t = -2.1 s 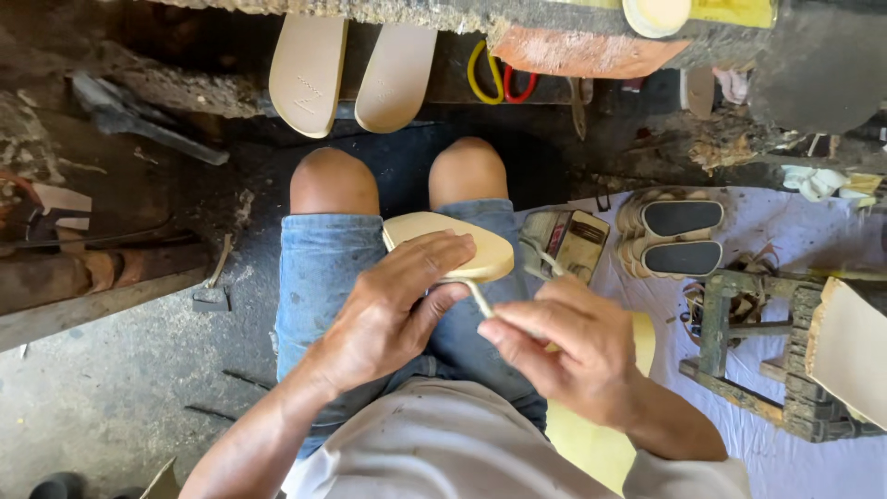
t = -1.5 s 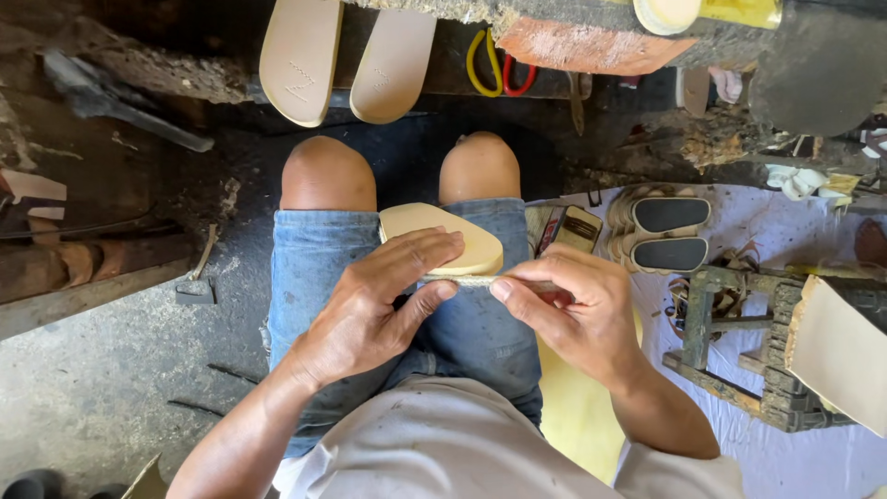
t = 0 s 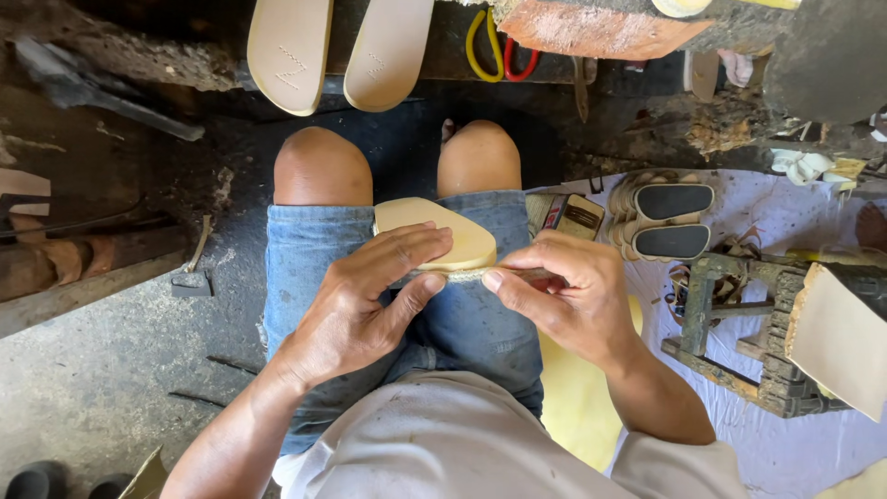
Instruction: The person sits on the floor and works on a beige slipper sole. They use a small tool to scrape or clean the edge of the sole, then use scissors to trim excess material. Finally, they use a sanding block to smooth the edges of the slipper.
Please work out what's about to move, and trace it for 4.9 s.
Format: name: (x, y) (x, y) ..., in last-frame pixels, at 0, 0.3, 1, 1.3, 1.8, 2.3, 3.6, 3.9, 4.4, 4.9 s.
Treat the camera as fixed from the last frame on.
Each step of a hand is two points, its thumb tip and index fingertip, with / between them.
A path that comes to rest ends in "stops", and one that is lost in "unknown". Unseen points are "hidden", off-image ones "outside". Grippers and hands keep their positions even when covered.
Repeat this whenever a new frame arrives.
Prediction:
beige slipper sole: (437, 233) (435, 234) (438, 248) (452, 278) (502, 249) (506, 258) (504, 235) (503, 231) (480, 249) (463, 255)
braided cream trim strip: (480, 274) (478, 273) (471, 279) (473, 301) (505, 301) (514, 318) (506, 281) (502, 281) (460, 300) (455, 307)
left hand: (435, 286)/(450, 243) (435, 284)/(448, 244) (448, 276)/(446, 250) (430, 290)/(456, 247) (476, 303)/(492, 262) (480, 309)/(498, 270) (492, 285)/(501, 248) (484, 273)/(493, 251) (451, 307)/(456, 265) (413, 317)/(424, 264)
right hand: (490, 273)/(498, 276) (486, 272)/(496, 271) (473, 280)/(478, 283) (474, 322)/(486, 301) (520, 318)/(519, 300) (524, 335)/(532, 333) (521, 280)/(525, 285) (510, 285)/(517, 288) (476, 299)/(482, 303) (468, 315)/(470, 299)

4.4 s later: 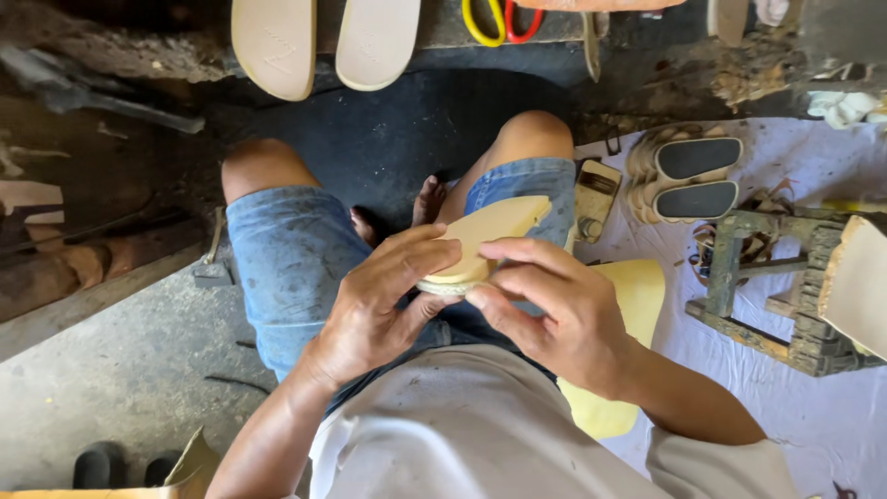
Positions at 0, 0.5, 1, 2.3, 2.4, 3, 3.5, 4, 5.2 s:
beige slipper sole: (482, 236) (466, 241) (462, 238) (462, 233) (462, 236) (417, 253) (423, 310) (453, 304) (422, 253)
braided cream trim strip: (464, 290) (460, 295) (459, 284) (514, 254) (516, 256) (450, 274) (546, 258) hidden (536, 254)
left hand: (456, 296)/(459, 253) (418, 308)/(427, 252) (418, 297)/(426, 259) (426, 279)/(416, 262) (423, 280)/(416, 269) (376, 296)/(370, 266) (398, 246)/(377, 207) (435, 264)/(399, 194) (377, 307)/(359, 260)
right hand: (481, 288)/(488, 292) (475, 304)/(476, 287) (464, 282)/(463, 279) (441, 268)/(446, 268) (442, 271)/(446, 271) (400, 291)/(428, 269) (415, 261)/(409, 195) (453, 271)/(451, 229) (414, 262)/(417, 255)

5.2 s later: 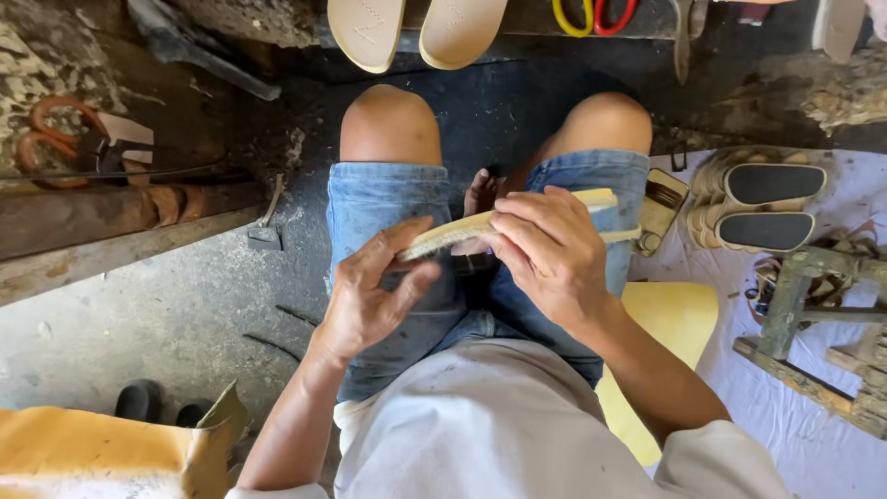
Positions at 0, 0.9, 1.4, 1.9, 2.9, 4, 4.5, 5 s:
beige slipper sole: (492, 223) (519, 194) (520, 192) (504, 192) (504, 184) (515, 181) (513, 180) (509, 184)
braided cream trim strip: (613, 237) (521, 234) (522, 229) (527, 232) (522, 232) (547, 206) (545, 202) (537, 210)
left hand: (439, 272)/(428, 222) (445, 238)/(447, 202) (445, 233)/(445, 204) (435, 241)/(435, 215) (453, 228)/(452, 205) (481, 218)/(468, 196) (480, 212)/(470, 193) (459, 218)/(461, 205)
right hand: (483, 231)/(486, 224) (494, 233)/(499, 234) (491, 219)/(497, 225) (474, 229)/(485, 234) (473, 230)/(498, 233) (516, 206)/(524, 196) (500, 206)/(522, 189) (497, 211)/(502, 193)

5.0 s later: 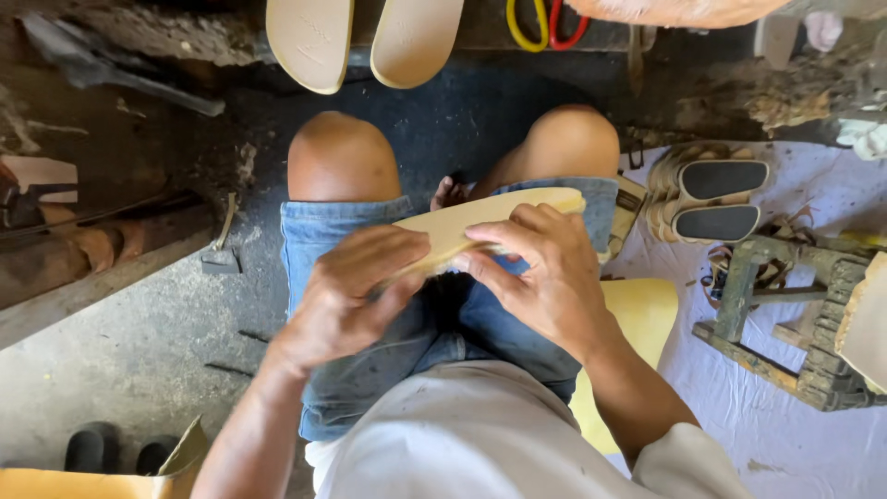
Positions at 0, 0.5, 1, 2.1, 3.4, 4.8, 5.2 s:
beige slipper sole: (471, 226) (469, 227) (480, 230) (494, 249) (493, 246) (473, 174) (474, 173)
braided cream trim strip: (502, 251) (509, 250) (519, 251) (538, 231) (569, 251) (551, 173) (562, 191)
scissors with red and yellow handles: (546, 19) (546, 19) (546, 19) (546, 19) (577, 181) (719, 200) (720, 225)
left hand: (422, 267)/(424, 251) (450, 247)/(443, 208) (472, 259)/(457, 232) (453, 273)/(460, 251) (456, 287)/(483, 264) (515, 186)/(505, 173) (510, 199)/(512, 184)
right hand: (461, 253)/(465, 235) (494, 268)/(515, 229) (509, 257)/(523, 250) (510, 270)/(539, 220) (587, 229)/(577, 154) (547, 207)/(602, 161) (631, 216)/(640, 176)

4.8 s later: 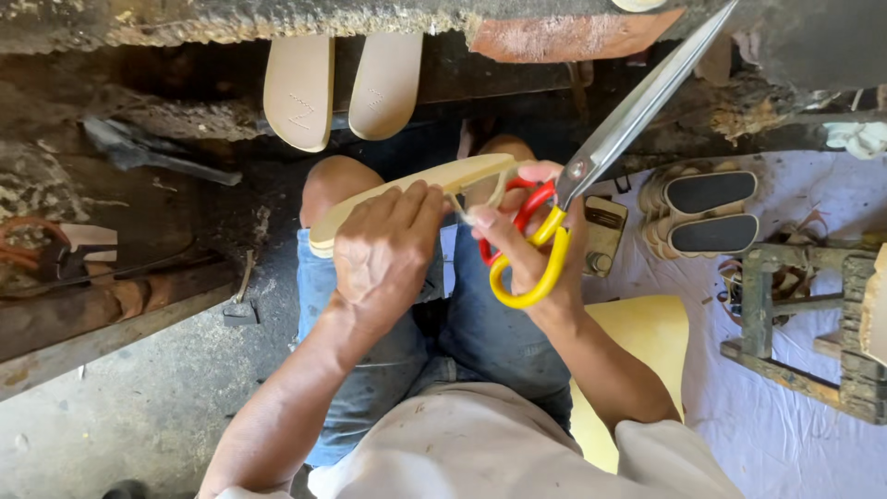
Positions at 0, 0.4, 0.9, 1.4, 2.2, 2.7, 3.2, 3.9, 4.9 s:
beige slipper sole: (413, 194) (414, 193) (417, 193) (428, 210) (427, 208) (408, 204) (384, 213) (374, 218) (390, 211)
braided cream trim strip: (496, 191) (507, 205) (524, 191) (539, 202) (539, 200) (536, 196) (535, 203) (563, 218) (563, 218)
scissors with red and yellow handles: (575, 177) (592, 202) (507, 319) (504, 312) (499, 312) (482, 283) (449, 250) (440, 250) (487, 211)
left hand: (450, 200)/(441, 191) (448, 212)/(448, 199) (435, 203)/(438, 184) (452, 222)/(452, 202) (463, 221)/(449, 208) (427, 199)/(425, 190) (399, 208)/(410, 197) (394, 209)/(401, 202) (387, 215)/(400, 207)
right hand: (475, 213)/(518, 171) (550, 213)/(563, 182) (511, 355)/(483, 325) (497, 345)/(476, 312) (485, 342)/(478, 301) (469, 305)/(468, 284) (429, 260)/(436, 247) (427, 255)/(439, 271) (479, 215)/(460, 208)

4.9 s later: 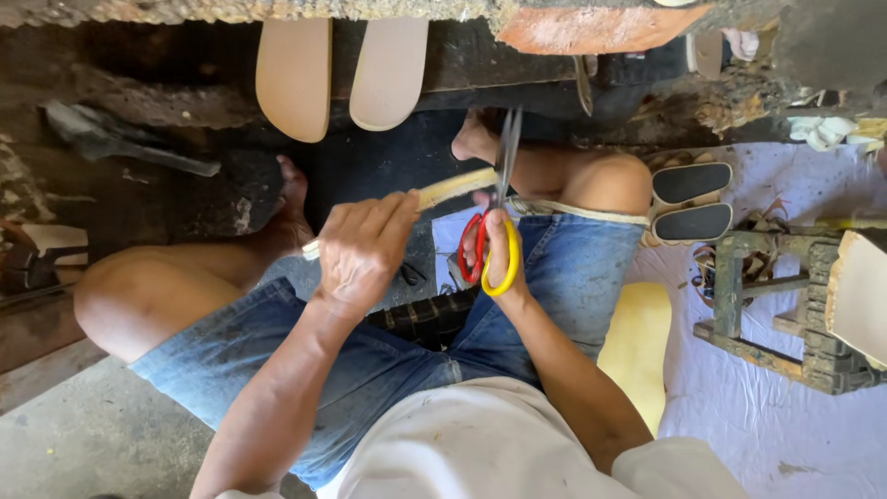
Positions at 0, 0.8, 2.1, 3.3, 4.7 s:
beige slipper sole: (409, 207) (424, 221) (402, 218) (368, 221) (371, 233)
scissors with red and yellow handles: (498, 204) (485, 191) (468, 201) (427, 245) (428, 249)
left hand: (406, 211)/(420, 202) (422, 231)/(420, 228) (409, 222)/(411, 213) (381, 211)/(390, 196) (385, 220)/(392, 216)
right hand: (491, 209)/(469, 200) (460, 179)/(458, 205) (448, 185)/(447, 213) (412, 257)/(412, 239) (416, 251)/(421, 263)

